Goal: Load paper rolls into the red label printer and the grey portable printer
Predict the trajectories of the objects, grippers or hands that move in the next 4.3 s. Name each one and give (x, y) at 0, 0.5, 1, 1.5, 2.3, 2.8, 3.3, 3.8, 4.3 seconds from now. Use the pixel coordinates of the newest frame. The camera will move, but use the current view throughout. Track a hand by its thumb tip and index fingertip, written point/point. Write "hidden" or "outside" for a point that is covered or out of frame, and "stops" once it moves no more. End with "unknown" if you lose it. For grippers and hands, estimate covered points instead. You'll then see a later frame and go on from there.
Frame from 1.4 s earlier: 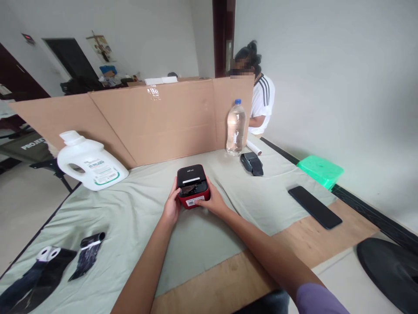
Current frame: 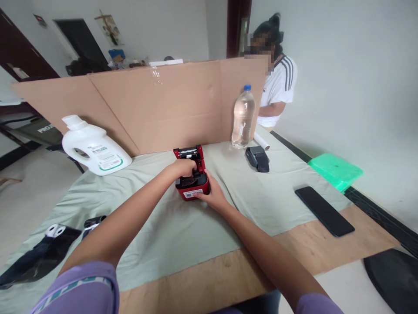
black paper roll: (188, 178) (130, 180) (101, 199) (96, 201) stops
black paper roll: (60, 239) (57, 242) (53, 245) (50, 249) (106, 200) (179, 176) (189, 177) (190, 181) (191, 185)
left hand: (197, 175)/(195, 172) (131, 171)/(129, 167) (105, 191)/(99, 188) (64, 219)/(56, 217) (100, 197)/(101, 186) (175, 170)/(173, 166) (193, 199)/(190, 184) (186, 199)/(187, 185) (186, 197)/(192, 188)

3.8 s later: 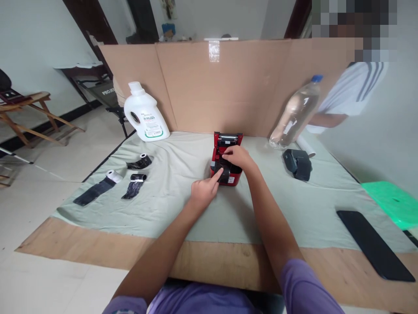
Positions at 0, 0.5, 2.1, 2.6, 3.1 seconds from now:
left hand: (217, 183)/(220, 170) (219, 180)/(226, 174) (213, 153)/(215, 156) (214, 161)/(214, 157) (214, 161)/(215, 158)
right hand: (225, 155)/(225, 156) (239, 143)/(237, 146) unknown

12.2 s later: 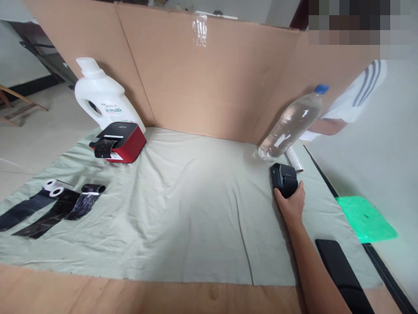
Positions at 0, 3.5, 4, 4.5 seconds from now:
grey portable printer: (284, 180) (237, 174) (190, 177) (192, 179)
right hand: (274, 189)/(301, 181) (230, 182)/(244, 176) (178, 186)/(201, 175) (180, 189)/(203, 177)

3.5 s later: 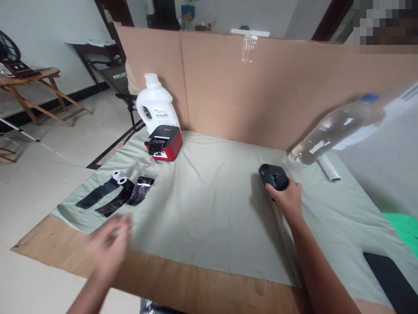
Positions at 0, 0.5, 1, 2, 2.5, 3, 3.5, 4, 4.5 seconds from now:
grey portable printer: (274, 178) (228, 178) stops
right hand: (267, 185)/(280, 180) (218, 185)/(238, 177) (218, 188)/(239, 178) (216, 186)/(236, 178) (218, 186)/(237, 177) (218, 187)/(237, 178) (216, 187)/(237, 176) (215, 186)/(240, 173) (216, 187)/(241, 172)

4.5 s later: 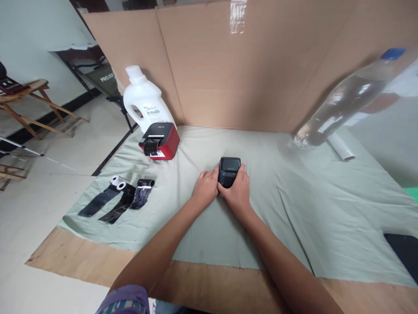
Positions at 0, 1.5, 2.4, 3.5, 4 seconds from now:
black paper roll: hidden hidden hidden (215, 156) (135, 204)
left hand: (215, 181)/(220, 166) (213, 182)/(220, 166) (216, 169)/(220, 151) (208, 150)/(214, 146) (139, 208)/(134, 193)
right hand: (219, 180)/(244, 162) (219, 181)/(244, 161) (220, 181)/(244, 162) (249, 174)/(253, 160) unknown

